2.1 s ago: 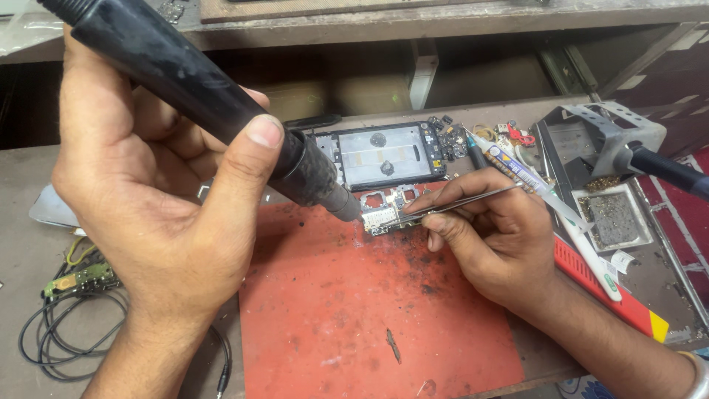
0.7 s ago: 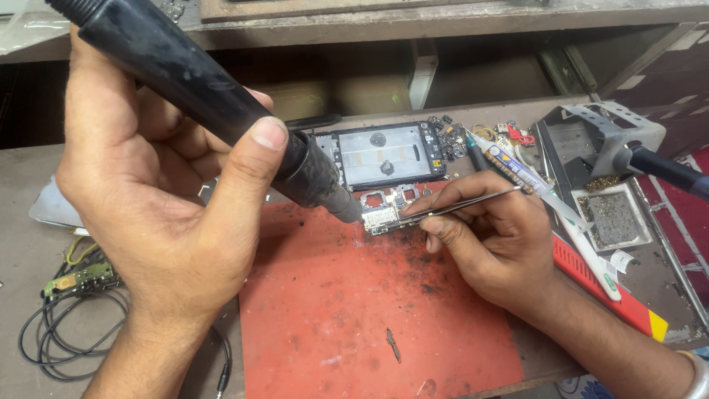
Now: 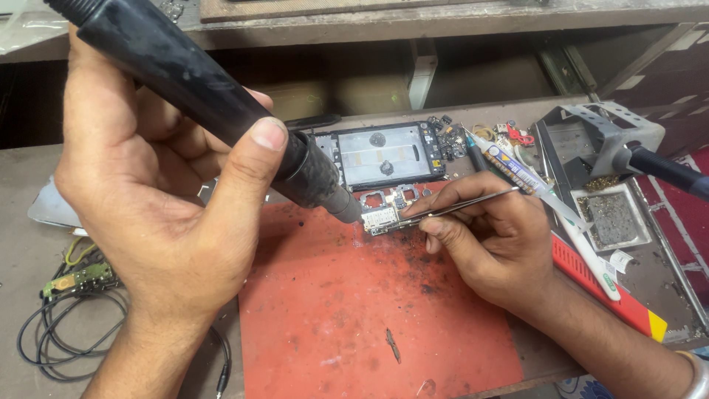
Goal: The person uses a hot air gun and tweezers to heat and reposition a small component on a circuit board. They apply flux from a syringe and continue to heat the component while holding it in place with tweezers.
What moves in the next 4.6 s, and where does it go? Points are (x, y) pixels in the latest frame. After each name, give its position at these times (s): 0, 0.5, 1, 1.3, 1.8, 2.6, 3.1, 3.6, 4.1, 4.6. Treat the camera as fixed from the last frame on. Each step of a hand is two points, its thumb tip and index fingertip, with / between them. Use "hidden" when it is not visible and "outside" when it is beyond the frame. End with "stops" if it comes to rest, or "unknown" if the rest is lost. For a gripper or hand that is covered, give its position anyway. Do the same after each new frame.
black hot air gun: (214, 104) (222, 106) (224, 106) (224, 105) (224, 105) (227, 109) (229, 107) (205, 96) (209, 98) (216, 103)

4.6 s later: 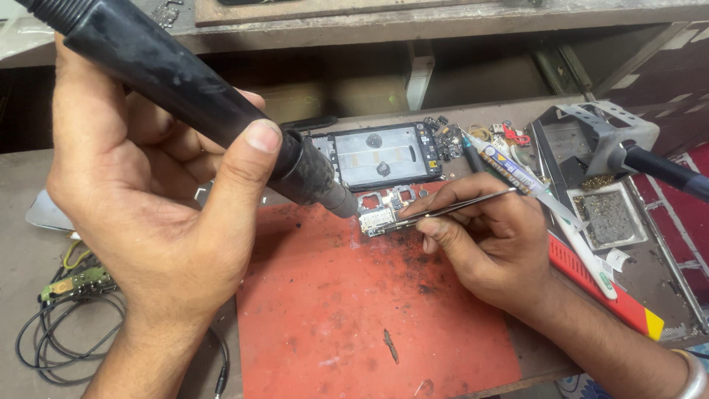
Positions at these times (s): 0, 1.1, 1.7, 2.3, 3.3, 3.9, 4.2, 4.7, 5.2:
black hot air gun: (208, 106) (209, 101) (219, 99) (194, 94) (179, 89) (177, 86) (182, 86) (193, 91) (194, 91)
metal tweezers: (455, 206) (485, 189) (534, 158) (526, 160) (575, 128) (487, 127) (463, 131) (443, 153) (441, 159)
left hand: (258, 118)/(106, 2) (264, 116)/outside (281, 131)/(112, 10) (259, 126)/(74, 10) (243, 142)/(79, 41) (241, 139)/(102, 46) (245, 136)/(112, 47) (251, 112)/(87, 17) (257, 119)/(90, 12)
right hand: (431, 221)/(440, 205) (459, 201)/(477, 180) (514, 167)/(536, 145) (506, 172)/(525, 147) (529, 142)/(529, 123) (476, 131)/(490, 121) (456, 141)/(461, 116) (439, 163)/(434, 154) (436, 166)/(433, 158)

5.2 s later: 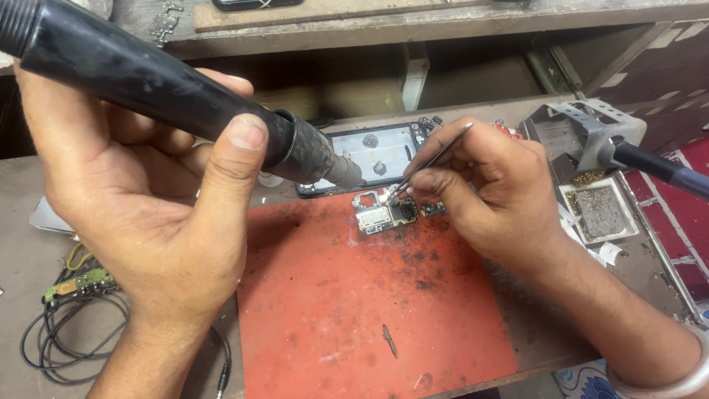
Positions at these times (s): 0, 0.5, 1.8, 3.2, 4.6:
black hot air gun: (186, 102) (185, 102) (195, 107) (195, 110) (213, 114)
metal tweezers: (431, 162) (425, 168) (425, 134) (421, 115) (486, 171)
phone motherboard with silver shields: (384, 211) (386, 211) (385, 175) (378, 166) (379, 164)
left hand: (247, 128)/(84, 28) (248, 131)/(93, 30) (250, 139)/(126, 54) (253, 132)/(94, 34) (271, 148)/(117, 45)
right hand: (427, 169)/(423, 161) (423, 180)/(422, 172) (417, 141)/(420, 136) (406, 129)/(408, 123) (460, 181)/(466, 170)

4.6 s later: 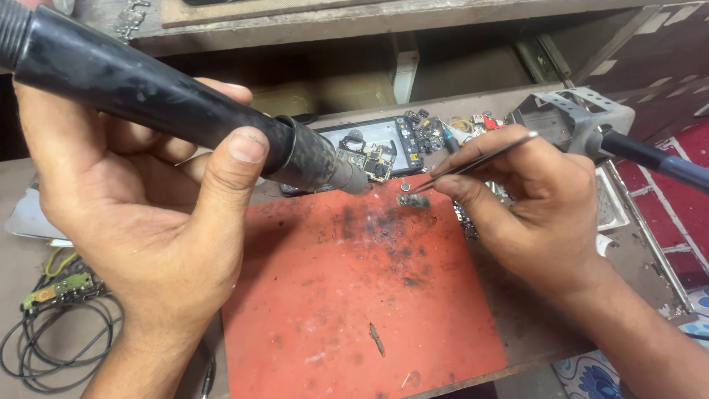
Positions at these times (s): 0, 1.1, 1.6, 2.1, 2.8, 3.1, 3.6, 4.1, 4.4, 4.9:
black hot air gun: (188, 111) (156, 100) (120, 86) (125, 91) (149, 97) (155, 99) (184, 108) (171, 110) stops
metal tweezers: (474, 163) hidden (390, 243) (398, 236) (411, 218) (416, 215) (538, 123) (623, 100) (538, 137) (467, 167)
small narrow circuit board: (414, 201) (377, 240) (378, 242) (371, 223) stops
flux syringe with blue label: hidden (503, 171) (503, 171) (503, 171) (503, 171) (503, 171) (503, 171) (503, 171) (503, 171) (480, 141)
left hand: (251, 144)/(83, 40) (224, 135)/(38, 38) (211, 148)/(28, 49) (208, 149)/(31, 56) (220, 142)/(63, 52) (227, 139)/(65, 52) (250, 142)/(96, 47) (239, 146)/(128, 69) (239, 151)/(163, 106) (232, 145)/(207, 130)
right hand: (448, 173)/(454, 162) (425, 251)/(440, 240) (408, 228)/(374, 215) (411, 227)/(397, 216) (401, 228)/(399, 208) (396, 225)/(396, 201) (515, 120)/(483, 131) (621, 77)/(551, 110) (489, 156)/(477, 137) (480, 152)/(498, 145)

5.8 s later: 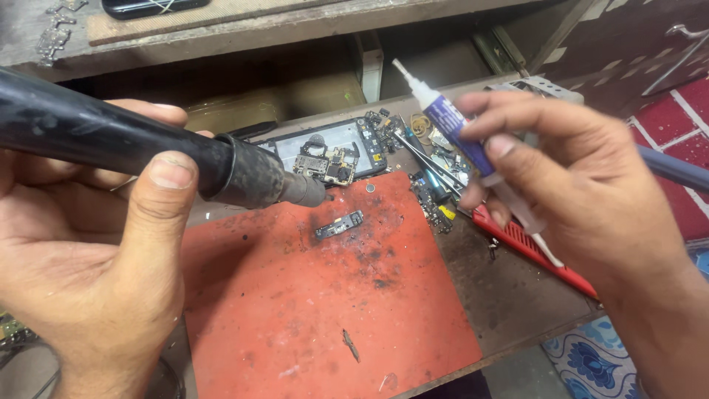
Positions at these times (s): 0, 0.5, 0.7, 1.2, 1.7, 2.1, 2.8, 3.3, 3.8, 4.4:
black hot air gun: (105, 136) (102, 133) (99, 133) (99, 131) (113, 137) (136, 140) (134, 139) (119, 137) stops
flux syringe with blue label: (470, 142) (477, 157) (489, 153) (452, 141) (416, 154) (409, 166) (406, 172) (402, 176) (392, 188) (389, 190)
left hand: (179, 167)/(110, 142) (176, 171)/(97, 135) (180, 167)/(93, 136) (181, 157)/(91, 120) (185, 160)/(8, 60) (202, 157)/(11, 48) (200, 161)/(11, 47) (191, 154)/outside (196, 149)/(2, 44) (192, 154)/outside
right hand: (497, 153)/(476, 139) (483, 218)/(460, 146) (512, 167)/(531, 94) (476, 137)/(535, 58) (418, 165)/(488, 76) (409, 174)/(482, 99) (404, 180)/(475, 100) (403, 194)/(477, 119) (396, 203)/(464, 126) (390, 199)/(461, 129)

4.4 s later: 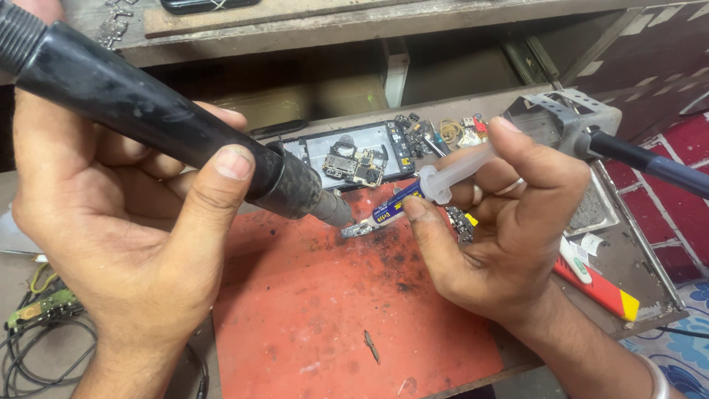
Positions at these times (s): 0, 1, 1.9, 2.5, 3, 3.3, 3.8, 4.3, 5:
metal tweezers: (439, 152) (439, 152) (439, 152) (439, 152) (439, 152) (439, 152) (439, 152) (439, 152) (425, 181)
flux syringe with blue label: (427, 190) (433, 183) (435, 182) (438, 181) (439, 186) (437, 181) (532, 84) (464, 117) (486, 150)
left hand: (239, 145)/(63, 32) (235, 142)/(65, 35) (236, 145)/(57, 30) (238, 143)/(60, 34) (233, 146)/(57, 27) (235, 142)/(60, 36) (236, 154)/(59, 28) (237, 164)/(102, 55) (243, 151)/(61, 23)
right hand: (422, 200)/(506, 132) (427, 193)/(513, 127) (428, 191)/(511, 123) (429, 190)/(512, 122) (430, 192)/(518, 126) (428, 190)/(514, 123) (529, 103)/(650, 5) (474, 148)/(477, 126) (459, 162)/(469, 158)

